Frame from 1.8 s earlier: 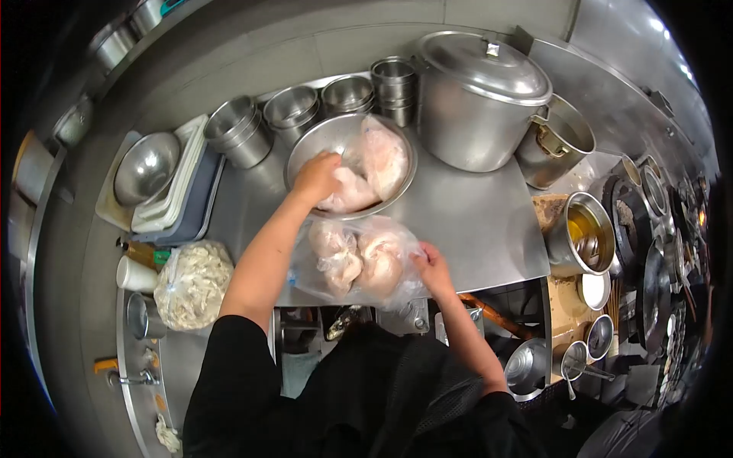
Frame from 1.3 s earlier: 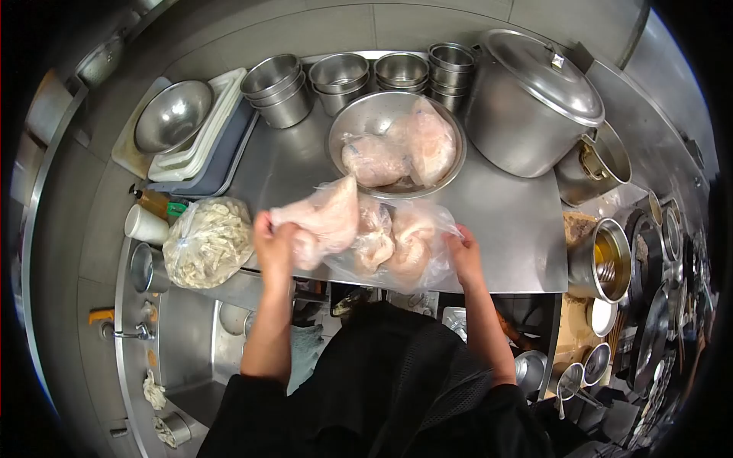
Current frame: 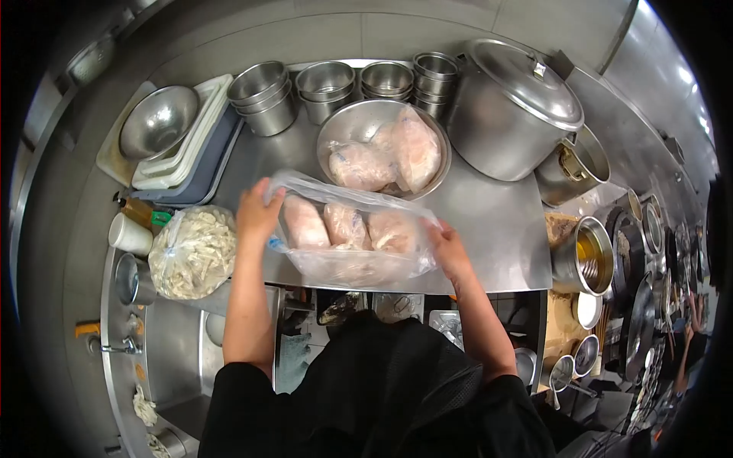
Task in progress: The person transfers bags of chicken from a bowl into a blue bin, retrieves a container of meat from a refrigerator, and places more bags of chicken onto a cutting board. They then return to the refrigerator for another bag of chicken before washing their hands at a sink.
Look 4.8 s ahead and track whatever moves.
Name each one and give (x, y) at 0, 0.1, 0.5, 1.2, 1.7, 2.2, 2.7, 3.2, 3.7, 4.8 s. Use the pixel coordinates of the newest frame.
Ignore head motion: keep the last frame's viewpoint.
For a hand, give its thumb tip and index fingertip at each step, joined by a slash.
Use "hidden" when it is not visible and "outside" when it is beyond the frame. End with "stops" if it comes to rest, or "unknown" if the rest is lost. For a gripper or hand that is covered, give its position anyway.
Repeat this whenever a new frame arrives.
large clear plastic bag with blue print: (353, 232) (354, 234) (347, 233) (371, 245) (348, 232) (372, 232) (374, 233) (371, 240) (383, 244) (375, 236)
large wrapped raw chicken piece: (416, 149) (416, 149) (420, 133) (350, 170) (386, 230) (388, 236) (404, 236) stops
wrapped raw chicken piece, rounded: (360, 165) (360, 165) (360, 165) (360, 165) (360, 165) (360, 165) (360, 165) (360, 165) (373, 163) (367, 239)
left hand: (279, 192)/(264, 181) (293, 168)/(271, 147) (440, 157)/(410, 118) (338, 166)/(337, 136) (387, 220)/(396, 199) (372, 230)/(359, 221) (371, 270)/(359, 248) (333, 241)/(335, 227) (365, 177)/(371, 146) (365, 199)/(354, 176)
right hand: (426, 224)/(420, 221) (426, 228)/(423, 222) (430, 249)/(433, 232) (441, 229)/(434, 227) (433, 226)/(428, 215) (450, 239)/(447, 227) (464, 234)/(458, 222) (457, 240)/(451, 230) (452, 248)/(447, 240) (446, 228)/(441, 219)

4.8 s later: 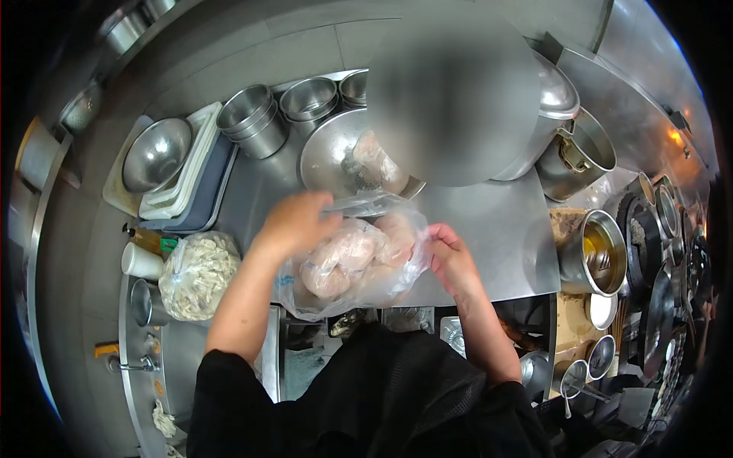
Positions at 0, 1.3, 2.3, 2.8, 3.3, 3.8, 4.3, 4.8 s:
large clear plastic bag with blue print: (353, 258) (374, 260) (347, 257) (342, 255) (312, 260) (239, 284) (224, 324) outside
wrapped raw chicken piece, oval: (377, 164) (360, 164) (316, 245) (313, 249) (294, 245) (240, 250) hidden hidden
left hand: (338, 222)/(328, 199) (364, 149)/(356, 137) (322, 251)/(311, 227) (281, 249)/(276, 244) (235, 209)/(238, 213) (168, 193)/(171, 217) (164, 279)/(175, 291) (121, 454)/(129, 454)
right hand: (428, 243)/(422, 234) (442, 267)/(436, 260) (418, 245)/(411, 240) (394, 253)/(406, 234) (443, 246)/(432, 239) (347, 178)/(335, 150) (257, 234)/(248, 222) (112, 378)/(107, 368)

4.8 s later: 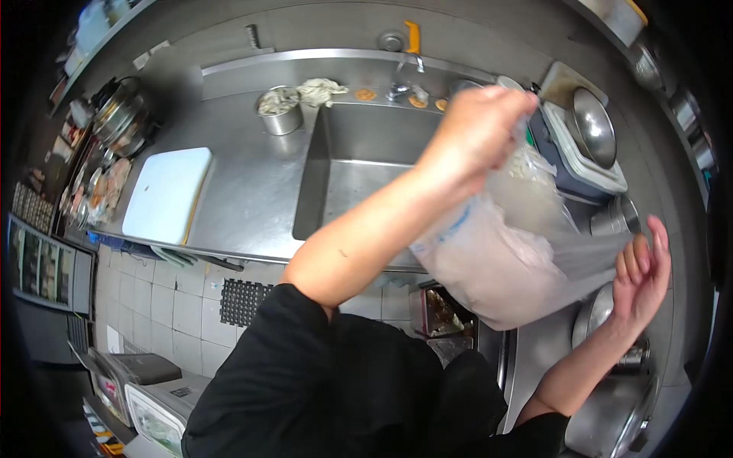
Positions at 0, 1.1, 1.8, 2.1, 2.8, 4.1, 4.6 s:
large clear plastic bag with blue print: (510, 254) (194, 198) (209, 200) (212, 206) (217, 208) (202, 197) (206, 203)
left hand: (535, 99)/(524, 112) (152, 173)/(147, 149) (200, 169)/(204, 166) (190, 182)/(192, 172) (188, 182)/(185, 171) (155, 183)/(155, 184) (158, 174)/(164, 178)
right hand: (659, 241)/(650, 217) (158, 151)/(160, 158) (190, 194)/(184, 188) (184, 156)/(192, 152) (194, 146)/(206, 171) (186, 139)/(192, 134) (192, 158)/(201, 152)

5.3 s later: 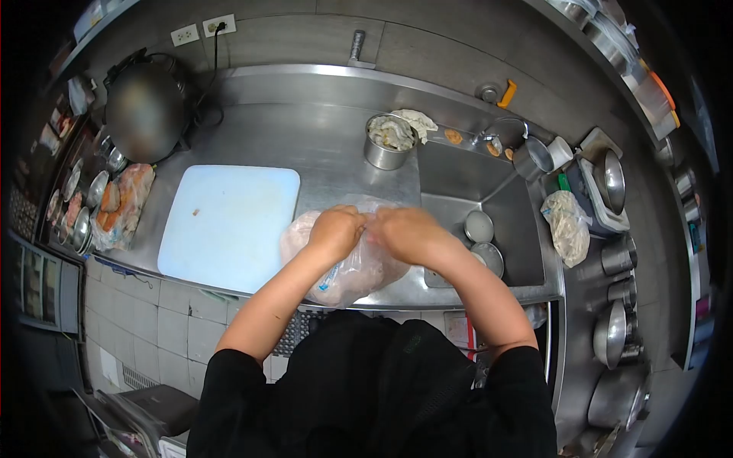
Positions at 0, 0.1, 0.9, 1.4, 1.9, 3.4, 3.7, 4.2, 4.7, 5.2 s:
large steel mixing bowl: (609, 333) (609, 333) (609, 333) (609, 333) (609, 333) (496, 228) (452, 242) (422, 322) hidden hidden
small brown food scrap: (195, 212) (195, 212) (195, 212) (198, 199) (231, 192) hidden hidden hidden hidden hidden
left hand: (365, 224)/(366, 219) (360, 226)/(363, 220) (359, 238)/(352, 230) (207, 202)/(205, 193) (231, 197)/(233, 190) (346, 390)/(347, 390) (343, 430)/(344, 430) (344, 444)/(345, 442) (232, 430)/(235, 430) (199, 435)/(202, 434)
right hand: (369, 237)/(379, 231) (362, 214)/(372, 208) (373, 227)/(383, 232) (443, 248)/(438, 250) (514, 332)/(508, 332) (530, 250)/(529, 248) (482, 240)/(480, 242) (385, 252)/(379, 235) (352, 322)/(354, 318) (159, 313)/(163, 310)

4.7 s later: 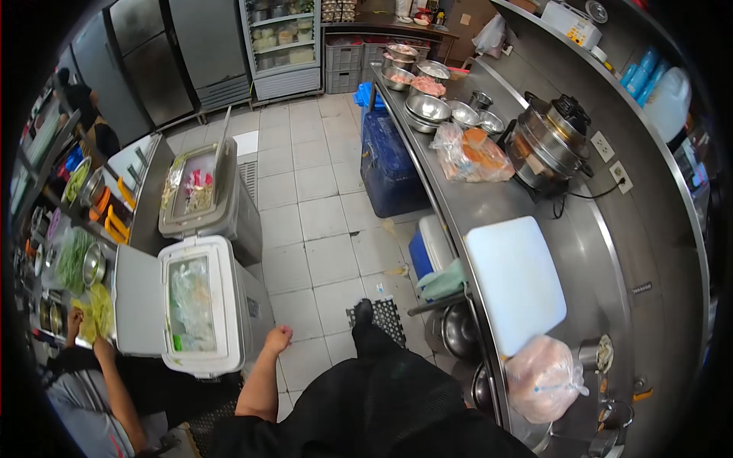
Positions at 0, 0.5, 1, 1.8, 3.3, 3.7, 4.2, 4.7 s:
dark blue cooler lid: (387, 143) (387, 143) (387, 143) (387, 143) (426, 144) (360, 138) (374, 154) (370, 180)
left hand: (290, 333)/(289, 335) (268, 298)/(269, 300) (273, 145)/(274, 149) (357, 112)/(356, 114) (359, 152)/(366, 160) (369, 130)/(372, 137) (356, 128)/(357, 137) (389, 157)/(391, 164)
right hand: (451, 402)/(451, 401) (391, 226)/(393, 228) (367, 183)/(369, 187) (381, 154)/(379, 165) (378, 137)/(375, 143) (376, 131)/(373, 139) (345, 157)/(341, 170) (363, 186)/(361, 189)

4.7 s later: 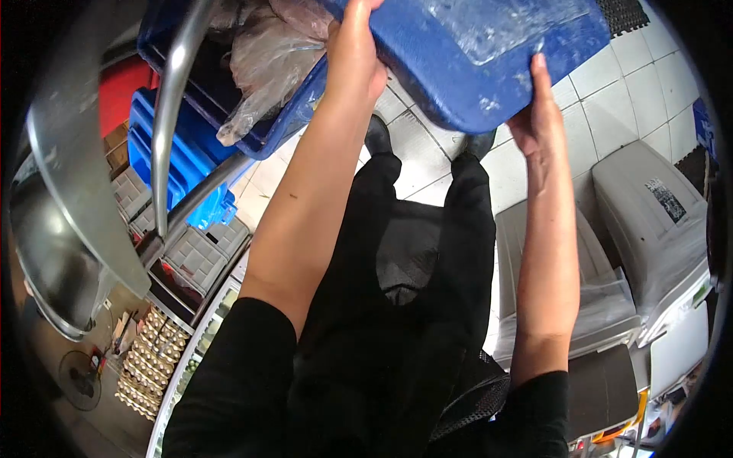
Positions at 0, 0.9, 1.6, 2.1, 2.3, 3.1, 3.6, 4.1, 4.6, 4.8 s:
dark blue cooler lid: (481, 40) outside outside outside outside outside outside outside stops
dark blue cooler bin with rope handle: (246, 69) (246, 69) (246, 69) (246, 69) (246, 69) (246, 69) (246, 69) (295, 45) (306, 52) (329, 85)
left hand: outside outside outside outside outside/(406, 6) (364, 122)/(363, 122) (342, 120)/(344, 119) (343, 147)/(336, 127) (364, 190)/(363, 175) (400, 237)/(401, 225)
right hand: (538, 59)/(508, 62) (543, 35)/(517, 43) (548, 34)/(525, 46) (564, 24)/(530, 28) (571, 26)/(542, 27) (518, 12)/(521, 23) outside/(502, 9) (336, 89)/(336, 103) (373, 152)/(374, 168) (414, 205)/(415, 219)

